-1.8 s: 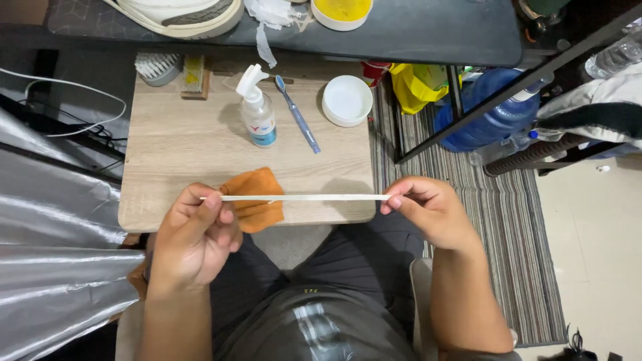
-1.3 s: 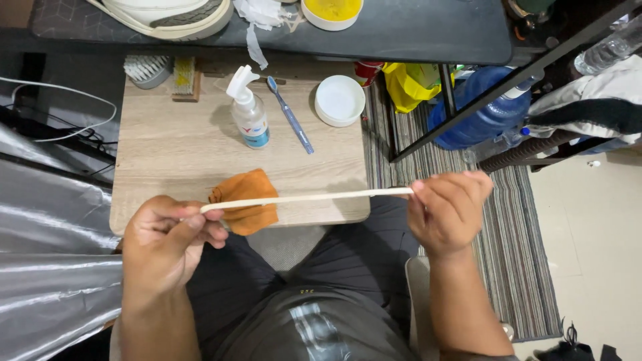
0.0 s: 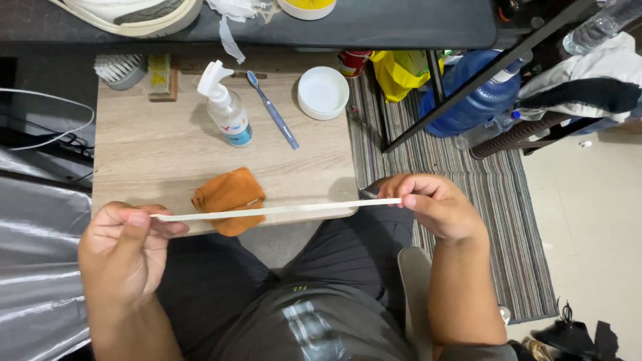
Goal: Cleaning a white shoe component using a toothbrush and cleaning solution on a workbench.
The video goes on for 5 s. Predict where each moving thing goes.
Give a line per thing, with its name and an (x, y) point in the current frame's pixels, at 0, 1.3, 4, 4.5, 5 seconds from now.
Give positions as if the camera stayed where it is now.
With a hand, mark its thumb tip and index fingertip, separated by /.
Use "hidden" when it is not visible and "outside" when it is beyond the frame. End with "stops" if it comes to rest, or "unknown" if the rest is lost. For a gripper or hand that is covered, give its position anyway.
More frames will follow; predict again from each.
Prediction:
white shoelace: (276, 211) (303, 218) (237, 240) (254, 243) (263, 246)
left hand: (142, 215)/(141, 220) (226, 252)/(226, 218) unknown
right hand: (403, 200)/(400, 206) (395, 196)/(396, 204) (449, 168)/(441, 156) (448, 188)/(446, 161) (403, 210)/(425, 156)

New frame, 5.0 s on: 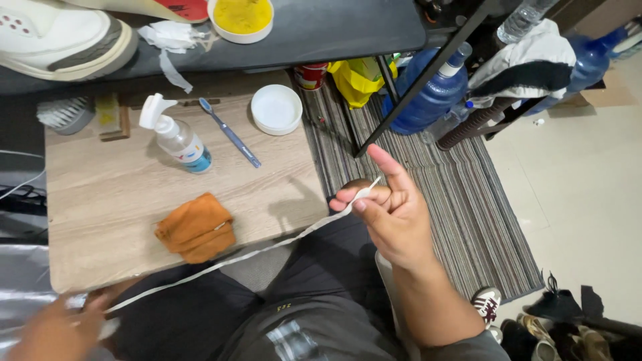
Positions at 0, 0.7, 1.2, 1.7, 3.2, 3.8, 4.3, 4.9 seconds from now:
white shoelace: (226, 263) (190, 275) (192, 274) (178, 278) (177, 289) (378, 182) (296, 231) (302, 207)
right hand: (357, 205)/(369, 151) (362, 227)/(356, 232) (374, 222)/(364, 203) (403, 196)/(403, 183) (341, 222)/(342, 230) (466, 129)/(471, 143) (304, 227)/(293, 226) (356, 172)/(365, 187)

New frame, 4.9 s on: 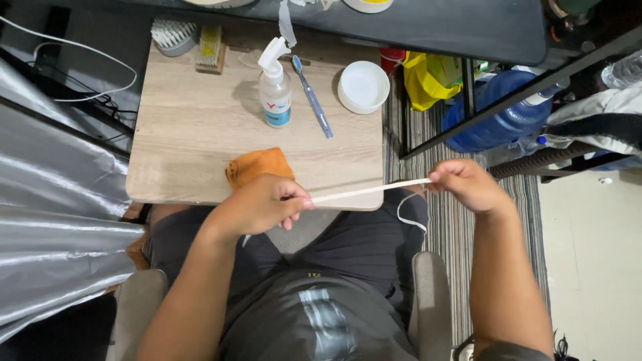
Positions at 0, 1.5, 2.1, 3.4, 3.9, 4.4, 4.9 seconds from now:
white shoelace: (371, 190) (369, 165) (335, 166) (347, 167) (348, 168) (283, 169) (341, 166)
orange cloth: (259, 167) (259, 167) (259, 167) (272, 177) (279, 175) (315, 165) (281, 176)
left hand: (303, 204)/(307, 211) (276, 172)/(280, 185) (278, 172)/(278, 173) (263, 173)/(255, 175) (260, 171)/(257, 178) (258, 177)/(256, 185) (263, 170)/(259, 175)
right hand: (430, 172)/(434, 189) (461, 147)/(458, 160) (343, 192)/(348, 191) (284, 208)/(268, 175) (293, 186)/(290, 184) (327, 183)/(320, 174) (297, 195)/(294, 188)

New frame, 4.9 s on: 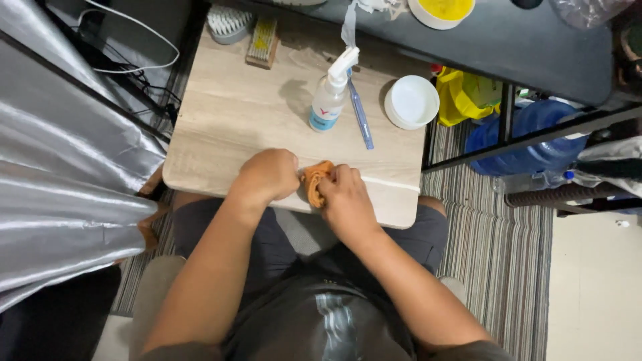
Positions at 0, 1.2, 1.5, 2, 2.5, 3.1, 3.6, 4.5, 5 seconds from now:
white shoelace: (381, 182) (364, 184) (364, 184) (355, 182) (333, 176) (339, 179) stops
orange cloth: (318, 183) (293, 184) (294, 179) (297, 182) (252, 173) (249, 178) (253, 178) (253, 169) (254, 176)
clear spray bottle with blue label: (329, 96) (329, 96) (329, 96) (329, 96) (329, 96) (329, 96) (329, 96) (385, 251) (412, 238)
left hand: (298, 172)/(291, 175) (277, 164)/(276, 162) (305, 192)/(302, 171) (322, 202)/(310, 174) (275, 186)/(264, 166) (263, 181)/(263, 163) (266, 186)/(266, 166) (270, 187)/(266, 161) (287, 221)/(267, 162)
right hand: (327, 201)/(325, 194) (293, 197)/(296, 173) (296, 218)/(297, 181) (363, 204)/(365, 187) (353, 201)/(359, 180) (363, 187)/(375, 163) (341, 130)/(365, 105) (386, 227)/(371, 199) (392, 220)/(405, 190)

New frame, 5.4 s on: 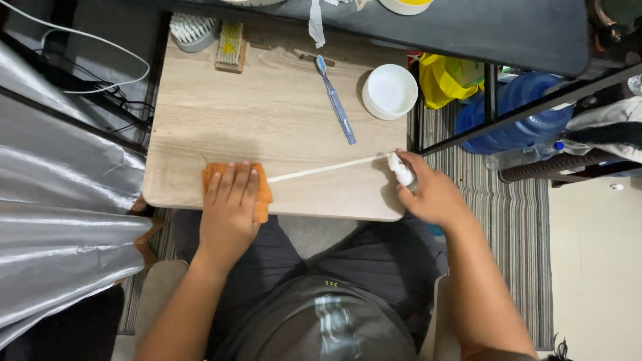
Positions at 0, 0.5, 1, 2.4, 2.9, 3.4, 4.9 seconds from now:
clear spray bottle with blue label: (419, 198) (426, 187) (361, 241) (348, 233) (351, 231) (362, 228) (282, 84)
left hand: (254, 205)/(257, 171) (254, 206)/(262, 175) (253, 196)/(262, 177) (253, 191)/(258, 182) stops
right hand: (397, 188)/(400, 156) (408, 175)/(412, 143) (343, 216)/(334, 201) (324, 199)/(319, 198) (326, 197)/(321, 198) (336, 192)/(333, 191) (264, 76)/(300, 33)

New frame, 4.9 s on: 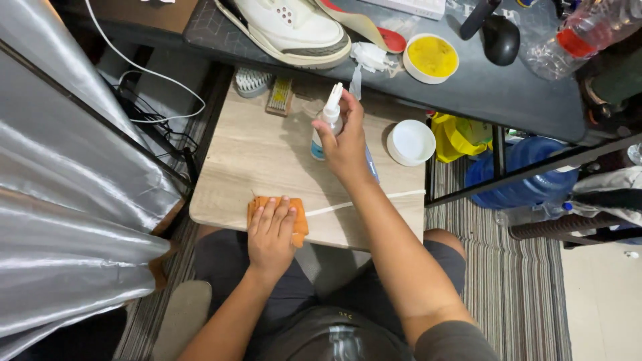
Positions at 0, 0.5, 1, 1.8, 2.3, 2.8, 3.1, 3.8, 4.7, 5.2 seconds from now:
orange cloth: (278, 217) (279, 215) (278, 217) (278, 217) (279, 218) (279, 217) (279, 219) (283, 217) (290, 220) (292, 219)
blue toothbrush: (372, 166) (365, 137) (380, 187) (356, 223) (334, 229) (326, 234) (354, 221) (344, 224) (382, 214) (375, 222)
left hand: (291, 216)/(294, 210) (291, 217)/(294, 211) (290, 219)/(295, 210) (289, 218)/(294, 210) (290, 221)/(294, 211) (289, 221)/(295, 210) (290, 220)/(295, 211) (295, 223)/(299, 210) (301, 233)/(307, 209) (299, 234)/(307, 211)
right hand: (312, 121)/(344, 92) (359, 149)/(369, 136) (385, 213)/(384, 190) (365, 245)/(361, 230) (342, 249)/(336, 236) (341, 253)/(333, 235) (368, 243)/(364, 232) (349, 239)/(357, 240) (383, 227)/(389, 229) (373, 236)/(377, 236)

